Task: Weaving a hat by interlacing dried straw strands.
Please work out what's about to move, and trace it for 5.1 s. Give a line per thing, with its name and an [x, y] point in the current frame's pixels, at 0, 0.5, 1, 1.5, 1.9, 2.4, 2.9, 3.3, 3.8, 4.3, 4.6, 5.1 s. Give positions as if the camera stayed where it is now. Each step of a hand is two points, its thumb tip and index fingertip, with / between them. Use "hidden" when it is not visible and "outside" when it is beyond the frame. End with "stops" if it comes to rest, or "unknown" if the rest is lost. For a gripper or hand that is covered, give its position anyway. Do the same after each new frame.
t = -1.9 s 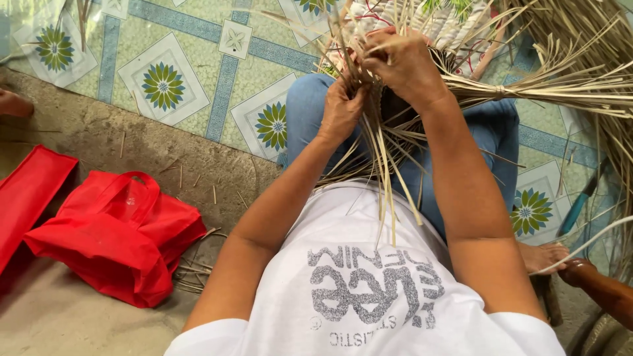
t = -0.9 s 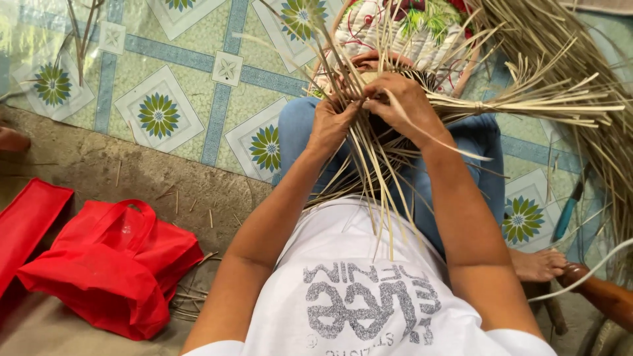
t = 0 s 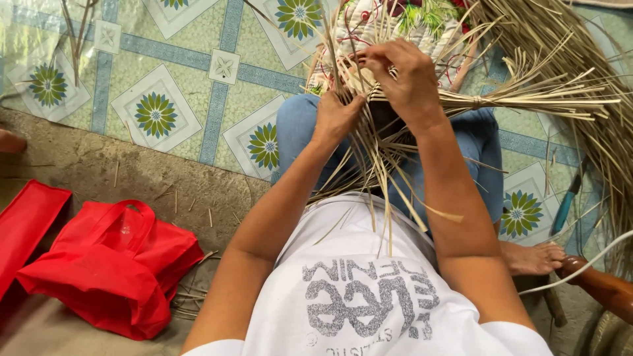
partly woven straw hat: [384, 99] [384, 97] [390, 100] [397, 88] [383, 101] [384, 94] [390, 94] [387, 97] [386, 102] [386, 97] stops
left hand: [361, 98]/[356, 104] [366, 95]/[364, 94] [366, 99]/[370, 95] [369, 87]/[365, 87] [367, 93]/[364, 90] [359, 95]/[355, 94] [363, 97]/[359, 96] [368, 104]/[360, 106] [366, 99]/[364, 96] [364, 97]/[364, 92] [363, 95]/[365, 90] [367, 92]/[368, 91]
right hand: [366, 60]/[366, 54] [376, 86]/[375, 83] [367, 75]/[365, 68] [381, 146]/[379, 149] [370, 87]/[370, 82] [360, 139]/[361, 141] [391, 97]/[391, 96] [391, 110]/[387, 98] [360, 66]/[361, 49] [400, 45]/[394, 46] [369, 94]/[366, 81] [371, 98]/[367, 90]

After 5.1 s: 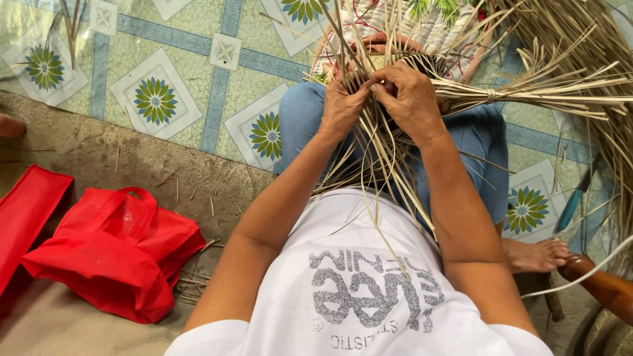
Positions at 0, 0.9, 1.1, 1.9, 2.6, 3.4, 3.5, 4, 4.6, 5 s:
left hand: [373, 82]/[374, 81] [342, 111]/[343, 107] [338, 108]/[343, 105] [340, 109]/[339, 100] [337, 102]/[341, 98] [336, 93]/[341, 110] [339, 89]/[340, 112] [336, 103]/[335, 94] [335, 103]/[332, 98] [337, 109]/[328, 108]
right hand: [377, 88]/[374, 80] [291, 168]/[288, 172] [321, 129]/[322, 135] [337, 81]/[340, 78] [336, 93]/[337, 88] [333, 91]/[330, 87] [333, 92]/[329, 87] [332, 89]/[332, 87] [328, 97]/[331, 89] [325, 100]/[322, 97]

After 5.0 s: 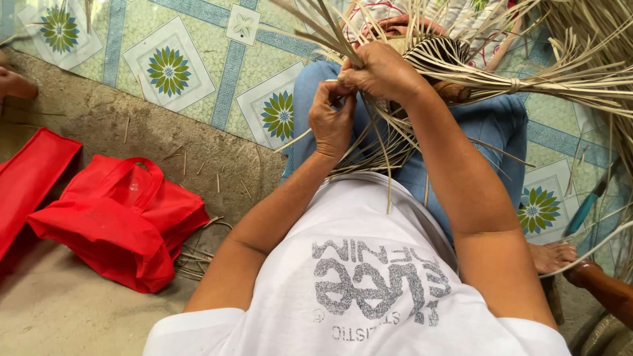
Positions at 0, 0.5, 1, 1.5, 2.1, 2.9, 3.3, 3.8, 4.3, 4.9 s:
left hand: [354, 94]/[346, 92] [354, 87]/[352, 83] [351, 91]/[356, 87] [355, 86]/[360, 87] [356, 88]/[356, 78] [363, 84]/[364, 81] [360, 81]/[365, 83] [361, 84]/[362, 67] [360, 79]/[362, 81] [366, 81]/[367, 83]
right hand: [343, 83]/[340, 80] [354, 85]/[358, 73] [354, 74]/[354, 70] [365, 96]/[367, 99] [358, 79]/[356, 71] [350, 56]/[348, 48] [374, 91]/[366, 87] [356, 68]/[362, 58] [365, 85]/[363, 80] [371, 61]/[369, 65]

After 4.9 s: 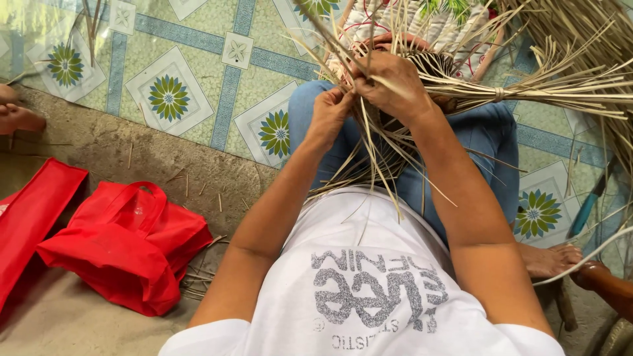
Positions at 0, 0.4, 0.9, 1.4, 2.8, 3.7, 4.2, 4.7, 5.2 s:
left hand: [357, 94]/[359, 96] [359, 91]/[361, 86] [363, 89]/[365, 86] [364, 84]/[364, 85] [379, 78]/[377, 84] [384, 78]/[379, 81] [381, 79]/[381, 79] [380, 79]/[381, 79] [380, 80]/[376, 86]
right hand: [360, 75]/[359, 79] [360, 86]/[359, 77] [361, 73]/[359, 68] [378, 98]/[374, 92] [382, 73]/[380, 60] [384, 67]/[386, 59] [412, 79]/[408, 78] [401, 54]/[395, 48] [556, 6]/outside

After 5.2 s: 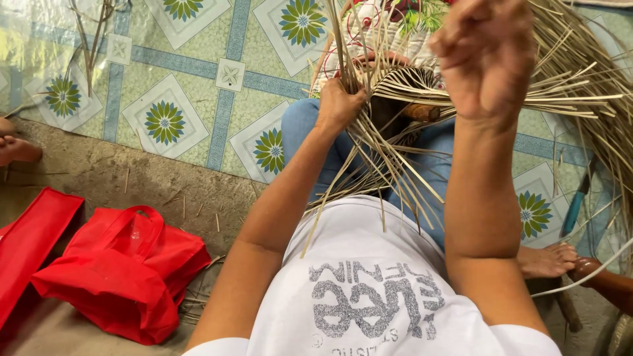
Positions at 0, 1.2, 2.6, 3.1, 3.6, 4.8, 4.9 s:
partly woven straw hat: [394, 97] [391, 93] [379, 103] [380, 102] [385, 103] [363, 111] [367, 110]
left hand: [363, 92]/[359, 97] [370, 89]/[362, 87] [360, 110]/[356, 107] [362, 106]/[361, 99] [353, 110]/[346, 115] [332, 130]/[331, 126] [327, 128]/[329, 127]
right hand: [501, 18]/[499, 3] [413, 89]/[427, 96] [416, 103]/[422, 100] [360, 103]/[358, 96] [322, 166]/[312, 168] [322, 79]/[318, 66] [345, 120]/[325, 84]

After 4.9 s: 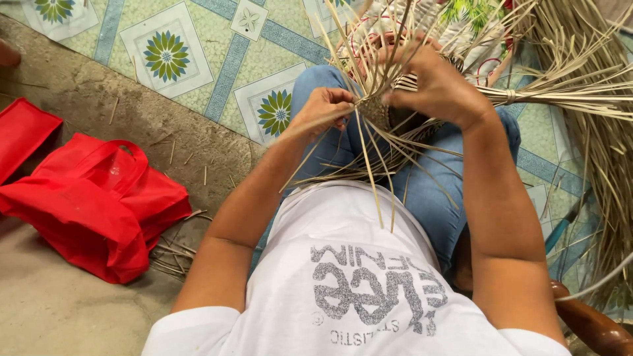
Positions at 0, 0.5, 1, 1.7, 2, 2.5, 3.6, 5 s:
left hand: [353, 107]/[356, 106] [351, 108]/[357, 109] [352, 105]/[361, 101] [359, 109]/[362, 105] [360, 106]/[358, 98] [360, 101]/[368, 99] [362, 102]/[364, 94] [371, 96]/[370, 101]
right hand: [386, 102]/[375, 57] [359, 96]/[361, 90] [358, 95]/[358, 92] [348, 83]/[356, 83] [363, 95]/[361, 87] [366, 95]/[371, 94] [361, 91]/[367, 86] [368, 67]/[369, 57]

